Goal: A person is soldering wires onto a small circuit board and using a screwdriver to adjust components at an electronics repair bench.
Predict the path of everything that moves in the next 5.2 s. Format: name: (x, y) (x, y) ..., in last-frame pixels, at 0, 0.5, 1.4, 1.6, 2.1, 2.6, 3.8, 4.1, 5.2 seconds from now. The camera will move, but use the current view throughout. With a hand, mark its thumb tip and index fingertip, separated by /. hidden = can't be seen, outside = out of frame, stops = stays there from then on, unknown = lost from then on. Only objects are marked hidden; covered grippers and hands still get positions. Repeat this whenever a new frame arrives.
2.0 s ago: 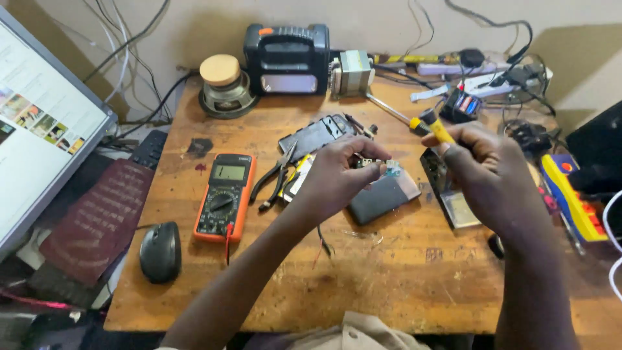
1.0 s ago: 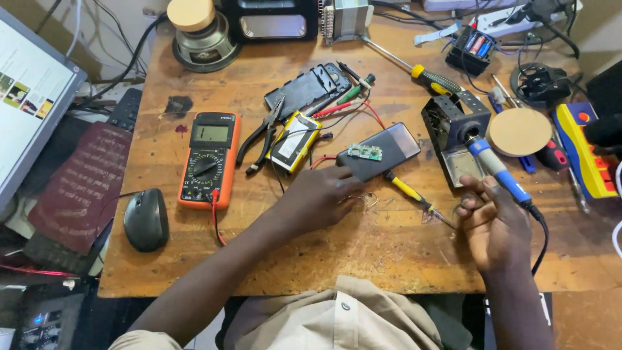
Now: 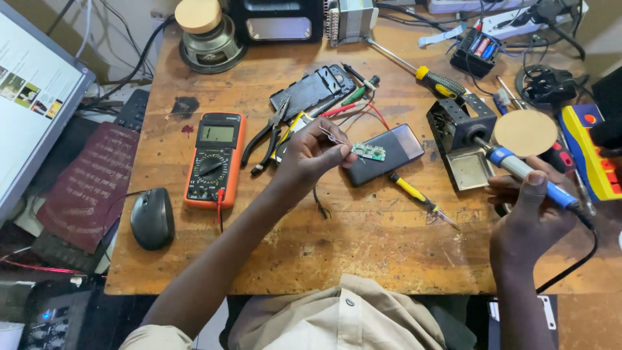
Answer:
blue and grey soldering iron: (523, 171) (532, 174) (461, 190) (459, 191) (458, 190) (457, 190) (457, 192) (460, 193) (451, 196)
bent piece of solder wire: (332, 137) (343, 144) (347, 150) stops
left hand: (347, 148)/(341, 145) (356, 151)/(350, 151) (361, 153)/(356, 150) (362, 152)/(357, 151) (362, 155)/(357, 153) (363, 156)/(358, 152) (361, 158)/(358, 154) (361, 154)/(357, 152) (358, 160)/(354, 154)
right hand: (536, 170)/(524, 158) (557, 176)/(542, 162) (469, 181)/(470, 188) (466, 183)/(467, 187) (465, 182)/(464, 187) (465, 183)/(465, 187) (465, 184)/(466, 189) (467, 186)/(469, 189) (456, 191)/(460, 193)

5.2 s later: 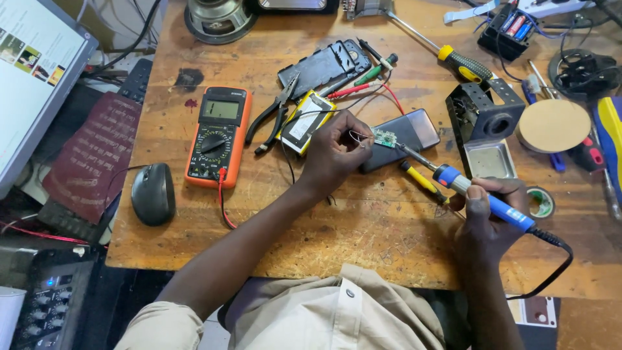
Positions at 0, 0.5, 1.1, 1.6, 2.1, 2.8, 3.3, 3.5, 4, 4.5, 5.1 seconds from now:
blue and grey soldering iron: (469, 191) (469, 191) (469, 191) (469, 190) (473, 190) (469, 190) (472, 190) (475, 191) (526, 197) (599, 209) (529, 167)
bent piece of solder wire: (359, 137) (360, 137) (360, 138) (361, 138) (361, 137) (361, 138) (361, 137) (360, 137) (339, 130) (333, 127) (337, 137)
left hand: (370, 145)/(365, 139) (371, 143)/(368, 140) (370, 145)/(369, 141) (372, 145)/(370, 142) (372, 144)/(370, 141) (374, 144)/(369, 141) (373, 144)/(370, 141) (373, 141)/(368, 138) (353, 134)/(346, 133) (349, 134)/(341, 132) (352, 141)/(348, 140)
right hand: (476, 186)/(480, 188) (475, 184)/(478, 186) (478, 187)/(479, 185) (474, 185)/(478, 187) (480, 185)/(481, 185) (474, 184)/(479, 186) (479, 185)/(479, 185) (481, 186)/(484, 187) (542, 196)/(543, 206) outside/(617, 219) (530, 168)/(523, 145)

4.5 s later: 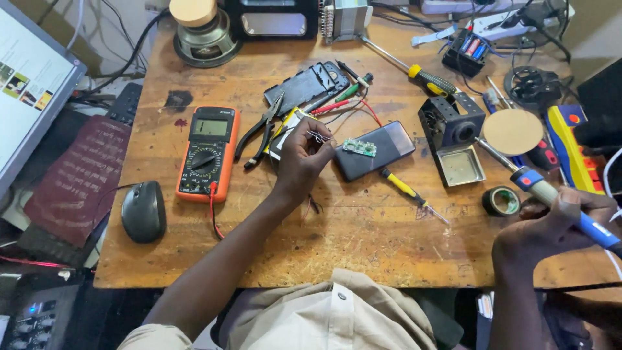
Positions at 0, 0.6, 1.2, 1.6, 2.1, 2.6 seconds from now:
small green circuit board: (360, 148) (360, 148) (360, 148) (360, 148) (361, 144) (373, 109)
blue and grey soldering iron: (550, 196) (491, 165) (489, 160) stops
bent piece of solder wire: (319, 137) (323, 146) (322, 166) hidden hidden hidden
left hand: (333, 142)/(326, 141) (336, 149)/(333, 148) (328, 171)/(334, 169) (333, 165)/(347, 155) (362, 149)/(358, 138) (367, 117)/(365, 111)
right hand: (569, 195)/(566, 205) (492, 166)/(486, 147) (394, 159)/(398, 128) (392, 162)/(393, 122) (397, 153)/(408, 119) (391, 126)/(404, 81)

